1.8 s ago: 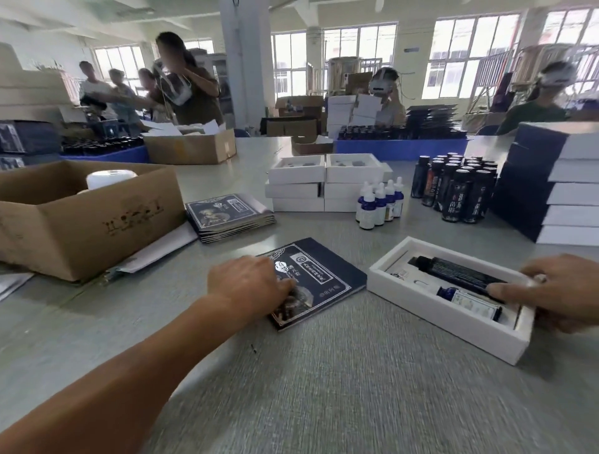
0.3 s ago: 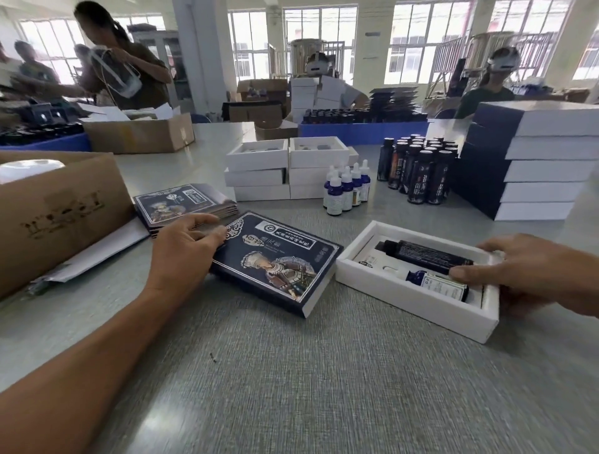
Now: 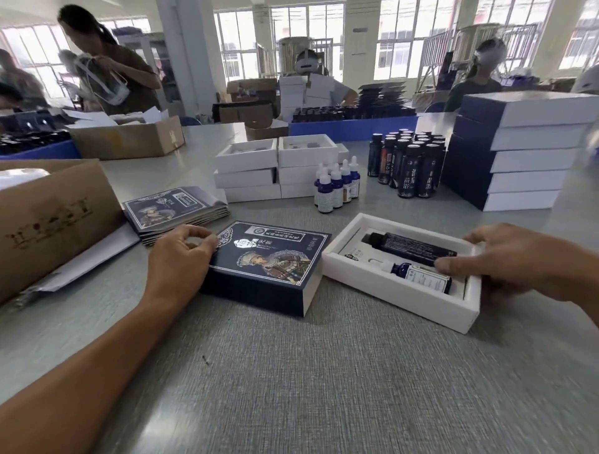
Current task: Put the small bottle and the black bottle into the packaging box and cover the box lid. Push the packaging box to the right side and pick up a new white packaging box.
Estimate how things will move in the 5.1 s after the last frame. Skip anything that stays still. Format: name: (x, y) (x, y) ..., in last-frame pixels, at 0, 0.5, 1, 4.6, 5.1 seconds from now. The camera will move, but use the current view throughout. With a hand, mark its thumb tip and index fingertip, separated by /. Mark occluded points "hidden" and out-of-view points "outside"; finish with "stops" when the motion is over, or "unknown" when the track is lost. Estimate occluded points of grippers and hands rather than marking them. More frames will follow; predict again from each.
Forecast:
navy printed box sleeve: (266, 264) (267, 262) (279, 267) (511, 85) (511, 85)
white box tray: (402, 270) (389, 290) (396, 296) hidden hidden
left hand: (217, 234)/(214, 234) (213, 234)/(212, 234) (225, 237)/(227, 237) (319, 295)/(318, 300) unknown
right hand: (435, 270)/(451, 261) (415, 285)/(425, 275) (423, 285)/(422, 263) (360, 206)/(367, 216) (353, 192)/(359, 168)

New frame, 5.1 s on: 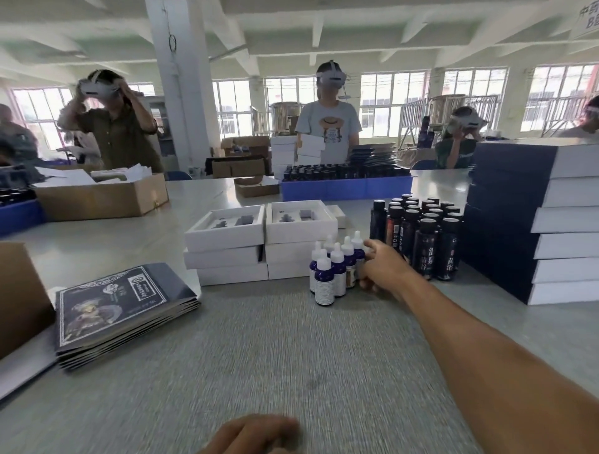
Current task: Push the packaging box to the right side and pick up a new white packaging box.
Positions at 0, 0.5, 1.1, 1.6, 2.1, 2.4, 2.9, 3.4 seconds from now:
white box tray: (226, 227) (226, 227) (226, 227) (234, 222) (229, 329) outside outside outside
small blue dropper bottle: (358, 256) (388, 316) (378, 347) (369, 342) (399, 317) (415, 317) (419, 309) (320, 395)
right hand: (359, 273)/(363, 242) (368, 347)/(383, 337) (347, 369)/(364, 337) (346, 364)/(361, 334) (379, 339)/(393, 337) (392, 338)/(405, 351) (393, 335)/(400, 334) outside/(298, 387)

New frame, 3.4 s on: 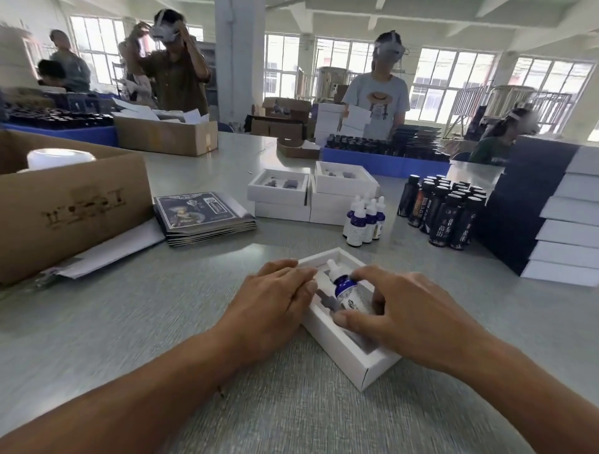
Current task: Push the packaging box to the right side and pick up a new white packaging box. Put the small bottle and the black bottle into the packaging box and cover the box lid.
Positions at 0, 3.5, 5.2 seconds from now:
white box tray: (348, 316) hidden (374, 314)
small blue dropper bottle: (346, 290) (361, 330) (361, 330)
black bottle: (466, 223) hidden (430, 274)

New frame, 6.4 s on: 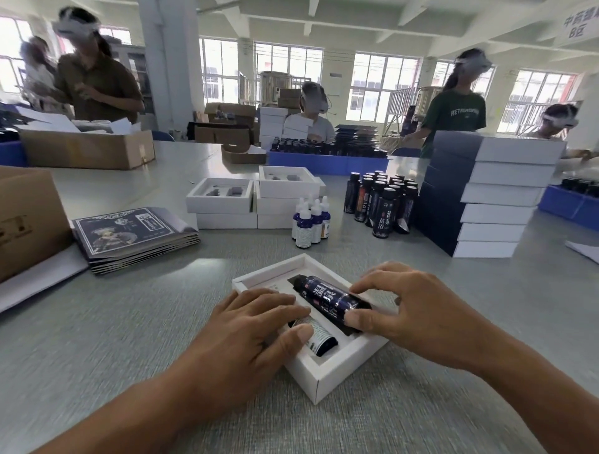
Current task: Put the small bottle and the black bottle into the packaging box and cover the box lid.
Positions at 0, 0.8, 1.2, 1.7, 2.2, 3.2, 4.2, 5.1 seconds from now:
white box tray: (311, 323) (311, 324) (311, 324) (309, 322) (305, 324) hidden (381, 320) (378, 321)
small blue dropper bottle: (315, 336) (315, 336) (315, 336) (315, 336) (315, 336) hidden (392, 326) (392, 327)
black bottle: (329, 300) (328, 303) (326, 303) (322, 301) (321, 302) hidden (383, 297) (382, 297)
navy printed box sleeve: (133, 230) (133, 230) (133, 230) (133, 230) (133, 230) (133, 230) (245, 290) (243, 272)
left hand: (307, 327)/(315, 306) (305, 324)/(313, 307) (305, 324)/(313, 306) (303, 323)/(311, 306) (304, 323)/(312, 305) (246, 273)/(235, 245) (271, 300)/(266, 274) (210, 252)/(196, 228)
right hand: (346, 317)/(344, 290) (358, 300)/(344, 294) (352, 303)/(339, 295) (343, 310)/(335, 290) (335, 307)/(320, 286) unknown

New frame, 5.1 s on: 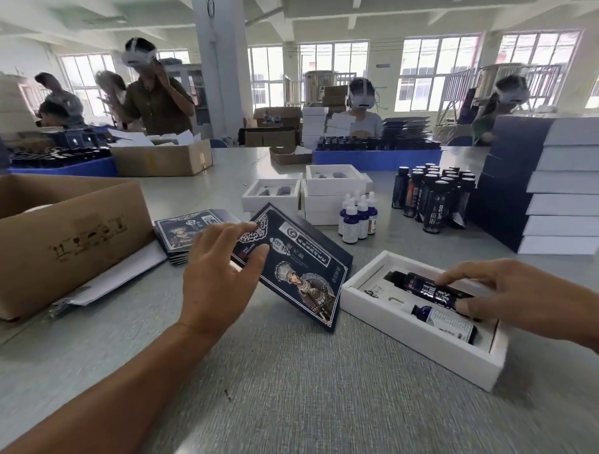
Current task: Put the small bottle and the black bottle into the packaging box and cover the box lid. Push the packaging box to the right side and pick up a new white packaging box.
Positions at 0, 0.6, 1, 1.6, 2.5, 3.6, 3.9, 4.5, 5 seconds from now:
white box tray: (426, 314) (426, 312) (437, 304) (435, 307) (428, 307) (431, 334) (428, 335) (418, 332) (419, 330)
small blue dropper bottle: (442, 321) (441, 318) (444, 310) (447, 316) (444, 317) (446, 343) (447, 343) (442, 341) (436, 338)
black bottle: (431, 290) (437, 292) (447, 286) (445, 288) (440, 288) (430, 308) (427, 308) (421, 307) (421, 306)
navy printed box sleeve: (292, 265) (295, 268) (290, 270) (296, 281) (291, 279) (301, 286) (301, 287) (310, 296) (320, 299)
left hand: (264, 244)/(252, 224) (258, 233)/(235, 207) (247, 242)/(237, 233) (259, 257)/(254, 240) (255, 256)/(249, 244) (265, 257)/(264, 252) (267, 258)/(270, 254) (285, 270)/(282, 257) (292, 274)/(288, 260)
right hand: (449, 304)/(432, 284) (454, 309)/(440, 277) (466, 300)/(485, 286) (473, 298)/(474, 292) (470, 300)/(471, 290) (473, 317)/(458, 296) (470, 314)/(451, 295) (460, 314)/(445, 284) (457, 313)/(463, 293)

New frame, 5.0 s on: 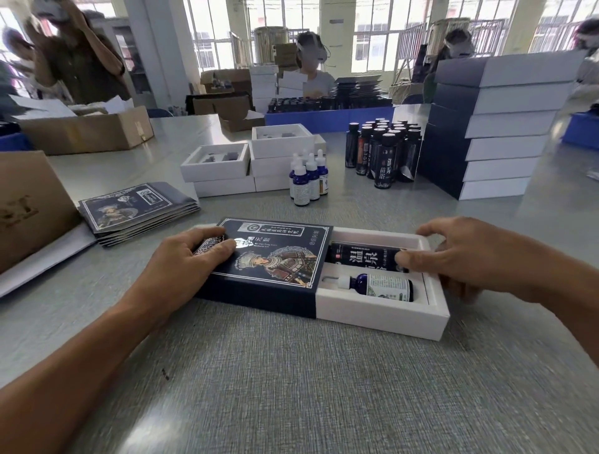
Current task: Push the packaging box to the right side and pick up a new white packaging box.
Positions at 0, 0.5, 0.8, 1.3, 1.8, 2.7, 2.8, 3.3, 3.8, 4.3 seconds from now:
white box tray: (365, 281) (356, 277) (355, 278) (348, 276) (353, 270) hidden hidden hidden (527, 292) hidden
small blue dropper bottle: (379, 286) (356, 280) (343, 279) (337, 276) hidden hidden hidden hidden hidden hidden
black bottle: (367, 257) (352, 254) (346, 253) (340, 251) hidden hidden hidden hidden hidden hidden
navy printed box sleeve: (266, 263) (265, 265) (266, 265) (268, 265) (286, 265) (288, 265) (286, 264) (313, 266) (462, 238) (559, 210)
left hand: (234, 240)/(231, 226) (233, 241)/(229, 228) (233, 241)/(230, 228) (235, 240)/(232, 227) (256, 245)/(250, 228) (260, 251)/(250, 229) (261, 251)/(250, 229) (275, 253)/(274, 225) (270, 271)/(265, 241) (275, 282)/(273, 257)
right hand: (398, 259)/(406, 240) (379, 256)/(381, 220) (372, 269)/(368, 221) (369, 269)/(357, 221) (365, 267)/(351, 224) (351, 282)/(340, 229) (342, 281)/(333, 236) (328, 324)/(322, 232) (450, 275)/(477, 235) (520, 229)/(557, 215)

